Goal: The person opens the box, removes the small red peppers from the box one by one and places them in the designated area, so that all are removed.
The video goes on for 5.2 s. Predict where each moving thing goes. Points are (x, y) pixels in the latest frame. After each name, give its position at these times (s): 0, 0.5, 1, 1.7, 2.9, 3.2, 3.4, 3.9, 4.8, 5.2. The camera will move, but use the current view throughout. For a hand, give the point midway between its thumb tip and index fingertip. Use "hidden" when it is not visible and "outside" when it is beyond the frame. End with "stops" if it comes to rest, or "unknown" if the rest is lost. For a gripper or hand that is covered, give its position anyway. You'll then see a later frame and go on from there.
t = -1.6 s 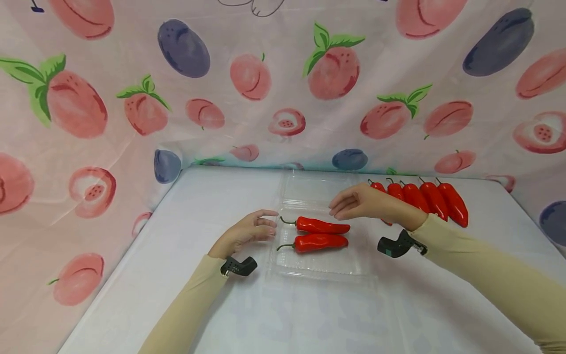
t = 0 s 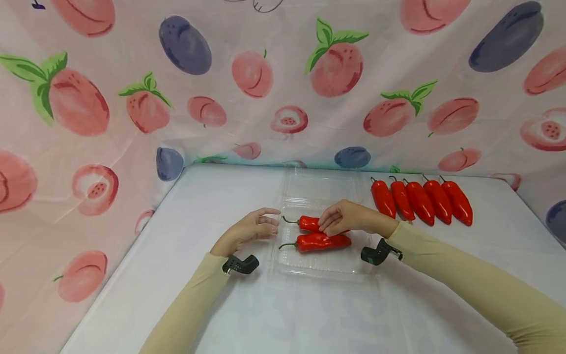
red pepper: (322, 242) (322, 243) (323, 243) (323, 244) (325, 251) (326, 253) (326, 253) (326, 254) (326, 250) (328, 236)
right hand: (324, 230) (324, 234) (324, 236) (324, 237) (324, 245) (326, 247) (326, 249) (326, 250) (328, 247) (330, 234)

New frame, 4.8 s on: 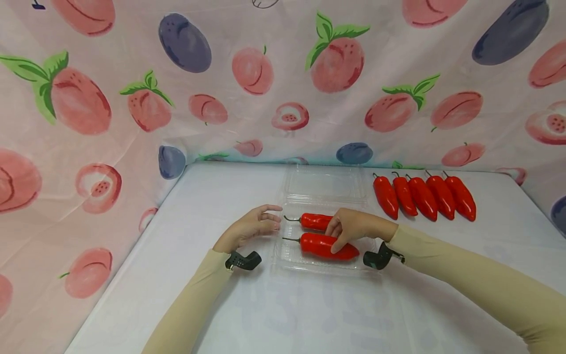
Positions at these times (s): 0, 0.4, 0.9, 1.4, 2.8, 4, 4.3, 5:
red pepper: (328, 247) (329, 233) (341, 209) (367, 199) (438, 203) (436, 227) (435, 228) (432, 232)
right hand: (330, 244) (332, 231) (346, 209) (374, 197) (447, 203) (446, 224) (445, 227) (439, 230)

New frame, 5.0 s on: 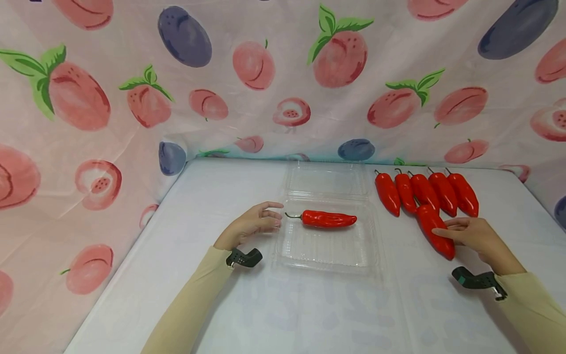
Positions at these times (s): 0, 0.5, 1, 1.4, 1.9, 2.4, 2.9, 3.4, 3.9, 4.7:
right hand: (441, 227) (441, 227) (446, 224) (449, 216) (442, 205) (426, 200) (402, 199) (377, 203) (358, 209) (337, 211)

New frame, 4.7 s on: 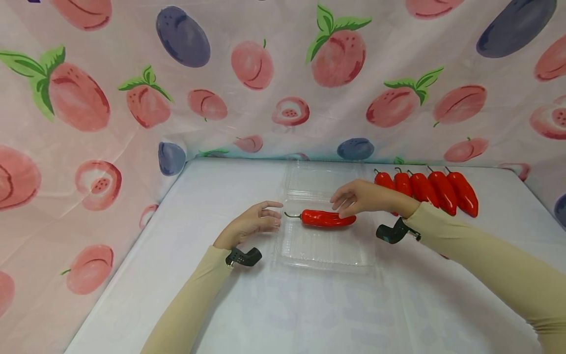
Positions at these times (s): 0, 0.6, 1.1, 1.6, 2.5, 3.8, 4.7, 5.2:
right hand: (337, 210) (331, 212) (330, 213) (328, 215) (326, 217) (326, 221) stops

